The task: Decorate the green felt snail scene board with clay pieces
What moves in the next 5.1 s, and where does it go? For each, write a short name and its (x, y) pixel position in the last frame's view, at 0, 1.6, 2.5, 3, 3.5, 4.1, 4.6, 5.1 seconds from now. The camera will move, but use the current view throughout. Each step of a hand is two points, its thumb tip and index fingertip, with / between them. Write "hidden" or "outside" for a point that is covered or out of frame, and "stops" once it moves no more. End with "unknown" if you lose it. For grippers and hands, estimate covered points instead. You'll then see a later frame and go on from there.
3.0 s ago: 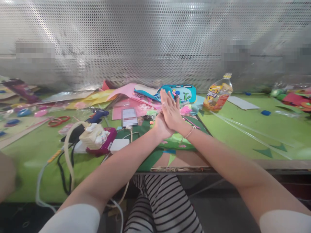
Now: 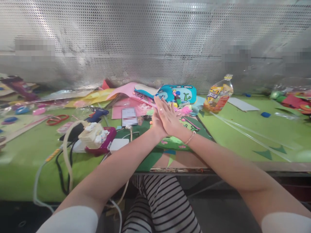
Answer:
right hand: (161, 110)/(156, 98) (158, 113)/(155, 100) (158, 114)/(154, 103) (161, 112)/(158, 102) (162, 111)/(158, 101) (156, 115)/(155, 104) (164, 110)/(163, 100) (159, 112)/(158, 100)

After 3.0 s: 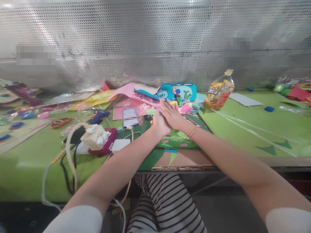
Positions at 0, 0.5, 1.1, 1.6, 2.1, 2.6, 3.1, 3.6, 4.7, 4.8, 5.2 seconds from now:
thin dark green clay strand: (160, 113) (159, 113) (160, 112) (161, 111) (160, 112) (160, 113) (162, 112) (163, 112) (161, 112) (162, 112) (166, 111)
right hand: (161, 111)/(158, 101) (162, 110)/(158, 101) (156, 114)/(154, 104) (164, 109)/(163, 99) (159, 111)/(157, 99) (162, 109)/(162, 98) (159, 112)/(157, 101) (166, 107)/(166, 95) (164, 116)/(165, 116) (164, 115)/(166, 117) (165, 110)/(167, 113)

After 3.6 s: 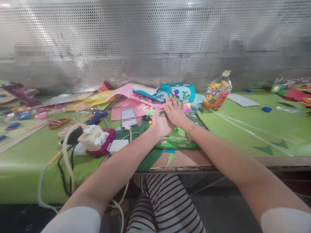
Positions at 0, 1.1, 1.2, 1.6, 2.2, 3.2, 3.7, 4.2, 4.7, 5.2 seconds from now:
thin dark green clay strand: (162, 112) (160, 112) (160, 112) (164, 111) (166, 112) (175, 116) stops
left hand: (159, 107)/(176, 104) (155, 103)/(164, 102) (157, 102)/(164, 102) (166, 104)/(166, 106) (170, 104)/(169, 108) (171, 119)/(167, 117) (165, 140)/(168, 137) (165, 142)/(168, 137) (166, 140)/(167, 137) (165, 141)/(168, 134)
right hand: (165, 107)/(164, 95) (162, 116)/(164, 117) (162, 116)/(164, 117) (164, 111)/(165, 113) (165, 120)/(167, 117) (177, 125)/(176, 122) (177, 121)/(178, 118) stops

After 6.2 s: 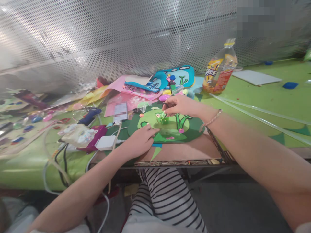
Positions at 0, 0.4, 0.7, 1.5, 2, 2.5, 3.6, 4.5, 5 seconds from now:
thin dark green clay strand: (163, 106) (163, 107) (164, 107) (163, 107) (163, 107) (163, 107) (161, 114) (160, 110) (166, 102)
left hand: (152, 136)/(159, 131) (150, 135)/(159, 128) (151, 137)/(158, 131) (150, 137)/(158, 130) (151, 138)/(159, 131) (148, 135)/(153, 129) (159, 141)/(159, 131) (161, 146)/(156, 136) (165, 154)/(165, 137)
right hand: (165, 114)/(165, 112) (165, 115)/(165, 113) (166, 114)/(165, 113) (165, 115)/(165, 113) (165, 115)/(165, 113) (165, 115)/(165, 113) (164, 120)/(163, 119) (160, 116)/(161, 115) (166, 111)/(163, 103)

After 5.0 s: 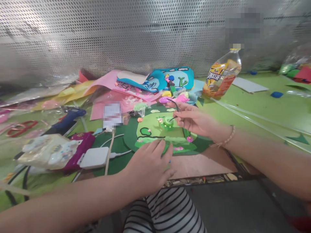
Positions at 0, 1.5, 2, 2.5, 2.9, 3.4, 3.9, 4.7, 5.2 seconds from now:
thin dark green clay strand: (175, 106) (169, 123) (170, 125) (169, 127) stops
left hand: (174, 169)/(172, 147) (171, 166)/(169, 147) (172, 163)/(169, 144) (172, 161)/(169, 144) (172, 160)/(169, 141) (172, 158)/(168, 141) (172, 158)/(168, 140) (173, 155)/(169, 139) (172, 154)/(170, 139)
right hand: (175, 116)/(170, 107) (171, 131)/(169, 130) (172, 131)/(170, 130) (172, 132)/(170, 132) (173, 133)/(170, 134) (172, 133)/(167, 134) (171, 133)/(169, 133) (171, 133)/(165, 131) (173, 133)/(166, 129)

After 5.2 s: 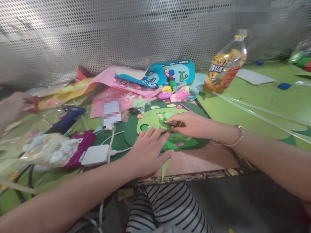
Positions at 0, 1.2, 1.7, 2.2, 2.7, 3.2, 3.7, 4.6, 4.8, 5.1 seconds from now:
thin dark green clay strand: (169, 125) (167, 124) (169, 127) (169, 127) (171, 128) (173, 128) (174, 129) stops
right hand: (173, 129)/(165, 126) (170, 129)/(165, 123) (171, 127)/(169, 127) (173, 129)/(165, 122) (178, 128)/(170, 127) (177, 127)/(173, 128) (178, 126)/(176, 130) (181, 130)/(175, 134) (182, 129)/(175, 134) (185, 127)/(180, 131)

